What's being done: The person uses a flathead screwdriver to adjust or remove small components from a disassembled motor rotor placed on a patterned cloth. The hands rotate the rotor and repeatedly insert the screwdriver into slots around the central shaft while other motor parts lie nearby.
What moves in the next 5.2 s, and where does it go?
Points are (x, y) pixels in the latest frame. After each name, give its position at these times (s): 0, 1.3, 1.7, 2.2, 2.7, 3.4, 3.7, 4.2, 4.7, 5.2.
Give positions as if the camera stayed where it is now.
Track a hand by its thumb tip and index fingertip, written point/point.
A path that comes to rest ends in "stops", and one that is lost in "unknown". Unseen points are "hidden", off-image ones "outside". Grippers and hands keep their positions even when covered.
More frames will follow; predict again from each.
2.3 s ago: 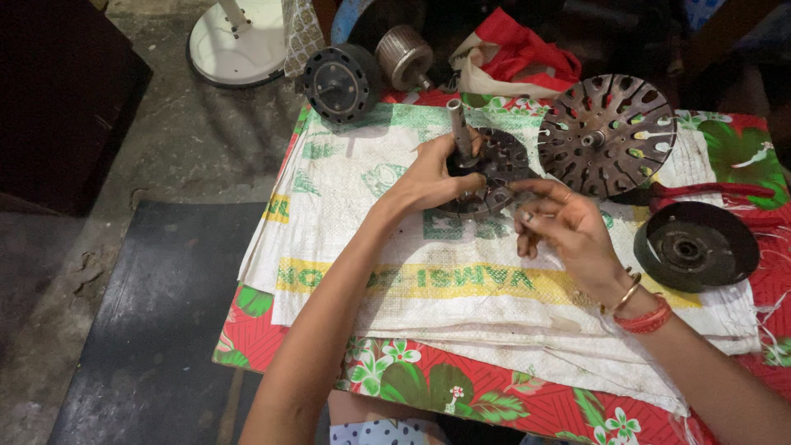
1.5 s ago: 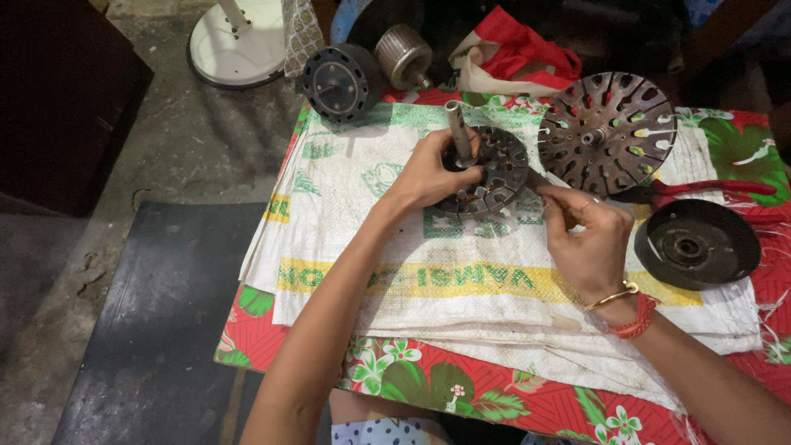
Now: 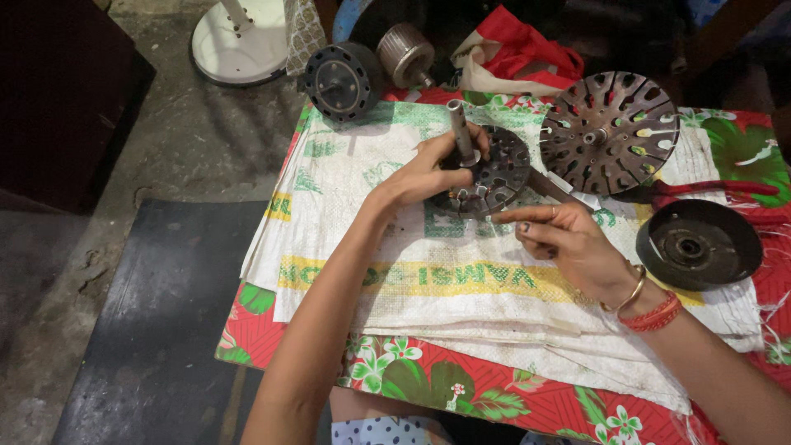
left hand: (470, 181)/(486, 144) (479, 185)/(477, 154) (473, 181)/(479, 150) (446, 159)/(458, 129) (456, 159)/(454, 124) (445, 143)/(449, 129) (444, 145)/(451, 128) (442, 144)/(451, 128) (435, 143)/(445, 129) (437, 140)/(448, 129)
right hand: (523, 232)/(499, 222) (537, 206)/(534, 191) (518, 226)/(512, 215) (512, 236)/(506, 228) (507, 247)/(502, 238) (522, 224)/(520, 215) (516, 214)/(516, 202) (518, 195)/(522, 187) (530, 193)/(533, 187) (529, 196)/(528, 193)

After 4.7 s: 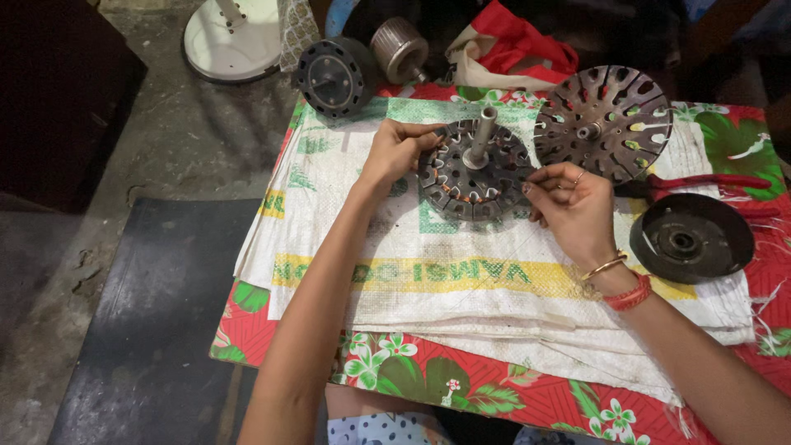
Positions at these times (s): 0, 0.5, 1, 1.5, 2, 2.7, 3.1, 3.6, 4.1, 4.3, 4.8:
left hand: (432, 140)/(441, 126) (433, 137)/(444, 126) (428, 147)/(462, 127) (454, 164)/(469, 129) (499, 199)/(469, 133) (495, 191)/(469, 132) (490, 188)/(464, 135) (490, 186)/(466, 137) (489, 182)/(469, 141) (490, 180)/(467, 143) (485, 183)/(464, 149)
right hand: (527, 191)/(530, 184) (526, 193)/(524, 190) (524, 194)/(523, 190) (525, 194)/(524, 190) (523, 194)/(522, 192) (524, 195)/(521, 189) (522, 200)/(521, 192) (524, 198)/(526, 189) (523, 200)/(523, 189) (527, 199)/(525, 187) (508, 217)/(502, 202)

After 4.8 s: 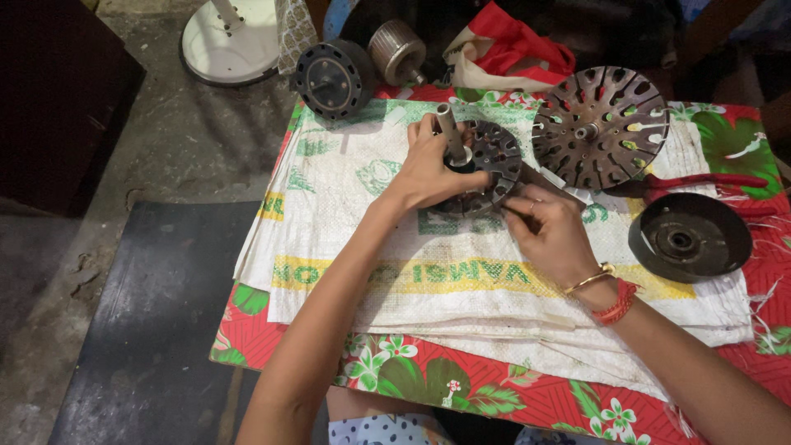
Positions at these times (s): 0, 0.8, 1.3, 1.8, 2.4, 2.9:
left hand: (485, 184)/(464, 149) (479, 168)/(469, 138) (476, 179)/(471, 147) (490, 192)/(473, 147) (486, 181)/(470, 158) (482, 181)/(471, 157)
right hand: (508, 217)/(502, 202) (532, 219)/(499, 225) (562, 205)/(504, 190) (573, 210)/(496, 177) (573, 185)/(541, 184) (534, 203)/(533, 191)

